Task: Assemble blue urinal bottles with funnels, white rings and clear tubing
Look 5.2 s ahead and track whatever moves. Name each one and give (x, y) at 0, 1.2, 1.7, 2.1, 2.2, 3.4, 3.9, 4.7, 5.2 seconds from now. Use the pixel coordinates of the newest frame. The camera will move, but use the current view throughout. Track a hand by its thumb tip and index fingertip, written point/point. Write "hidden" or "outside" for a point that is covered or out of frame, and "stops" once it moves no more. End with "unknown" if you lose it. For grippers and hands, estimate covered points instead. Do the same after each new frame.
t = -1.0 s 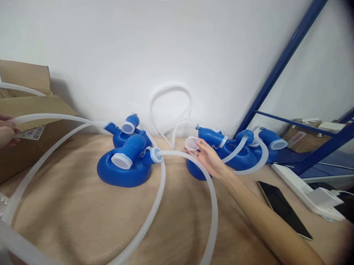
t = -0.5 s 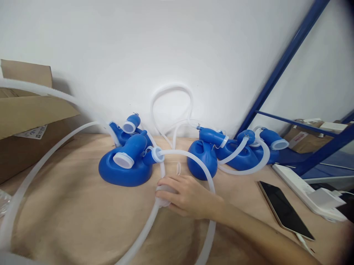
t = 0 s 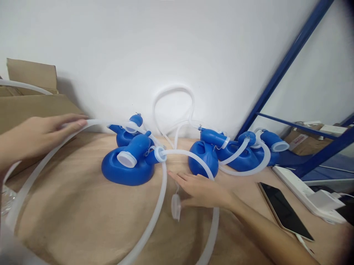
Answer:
translucent white cap with strap: (176, 208) (167, 225) stops
blue funnel with handle and white ring: (136, 149) (136, 151) (149, 152) (167, 144) (172, 142) (198, 135) (199, 137) (209, 152) (215, 155)
long clear tube: hidden (158, 213) (158, 211) (159, 210) (160, 210) (181, 203) stops
blue urinal bottle: (127, 169) (116, 183) (126, 163) stops
right hand: (177, 203)/(167, 171) (139, 172)/(130, 155) (158, 170)/(141, 151) unknown

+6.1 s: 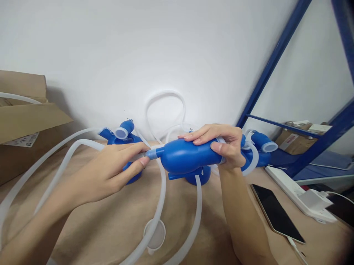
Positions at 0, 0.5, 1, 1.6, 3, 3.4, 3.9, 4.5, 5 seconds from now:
blue funnel with handle and white ring: (189, 155) (190, 155) (184, 151) (193, 140) (181, 146) (180, 145) (182, 139) (142, 142) (128, 134)
left hand: (147, 158)/(148, 161) (148, 156)/(142, 166) (150, 148)/(148, 149) (152, 145)/(158, 141) (151, 143)/(138, 160) (154, 140)/(149, 161) (142, 145)/(136, 129) (113, 141)/(114, 135) (116, 142)/(110, 143)
right hand: (209, 146)/(196, 145) (210, 143)/(197, 142) (197, 134)/(187, 137) (225, 120)/(204, 128) (204, 139)/(187, 138) (201, 139)/(185, 139) (202, 129)/(190, 130) (174, 132)/(159, 113) (138, 163)/(143, 144)

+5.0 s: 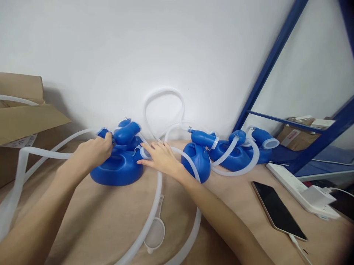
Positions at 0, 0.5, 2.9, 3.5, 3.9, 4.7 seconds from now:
long clear tube: (155, 209) (155, 195) stops
short clear tube: (249, 167) (249, 167) (249, 167) (254, 173) (257, 178) (257, 175)
left hand: (115, 142)/(109, 143) (109, 149)/(112, 139) unknown
right hand: (137, 163)/(142, 143) (136, 158)/(145, 146) (262, 125)/(262, 120) unknown

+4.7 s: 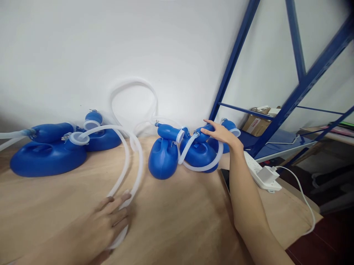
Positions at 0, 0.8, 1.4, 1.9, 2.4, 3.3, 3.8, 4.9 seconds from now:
translucent white cap with strap: hidden hidden hidden hidden (166, 121) (139, 101) (146, 108) (155, 100)
blue funnel with handle and white ring: (205, 133) (200, 138) (212, 129) (225, 112) (170, 129) (159, 129) (159, 133) (170, 116)
blue urinal bottle: (200, 155) (203, 164) (201, 161) (200, 165) stops
short clear tube: (208, 168) (211, 154) (211, 155) (207, 162) (192, 167) stops
left hand: (107, 237)/(132, 222) (209, 170)/(207, 149) (211, 170)/(205, 154) (213, 146)/(205, 148) (184, 116)/(183, 93) (152, 94)/(160, 86) (142, 108)/(168, 92) (146, 117)/(151, 118)
right hand: (199, 129)/(202, 121) (200, 137)/(199, 127) (220, 116)/(216, 120) (243, 94)/(232, 86) (162, 134)/(169, 96) (157, 155)/(158, 118) (171, 157)/(167, 144) (180, 126)/(172, 128)

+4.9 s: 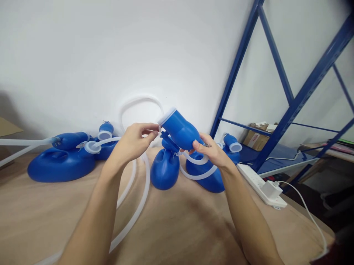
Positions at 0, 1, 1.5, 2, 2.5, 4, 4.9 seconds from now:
translucent white cap with strap: (167, 116) (174, 109) (177, 107) (170, 111) (173, 110) (171, 110) (167, 111)
left hand: (161, 131)/(164, 132) (169, 124)/(166, 121) (172, 131)/(167, 120) (171, 129)/(167, 122) (156, 123)/(157, 122) (171, 128)/(167, 124) (164, 128)/(168, 125)
right hand: (191, 140)/(182, 141) (188, 142)/(185, 143) (188, 141)/(186, 142) (186, 139)/(189, 115) (192, 135)/(186, 118) (184, 141)/(183, 119) (184, 140)/(184, 118)

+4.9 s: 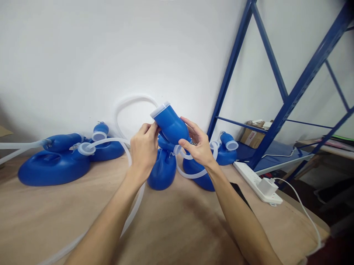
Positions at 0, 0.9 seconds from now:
translucent white cap with strap: (160, 110) (150, 127)
left hand: (158, 127)/(162, 124) (167, 136)/(159, 117)
right hand: (177, 139)/(178, 116) (192, 139)/(189, 119)

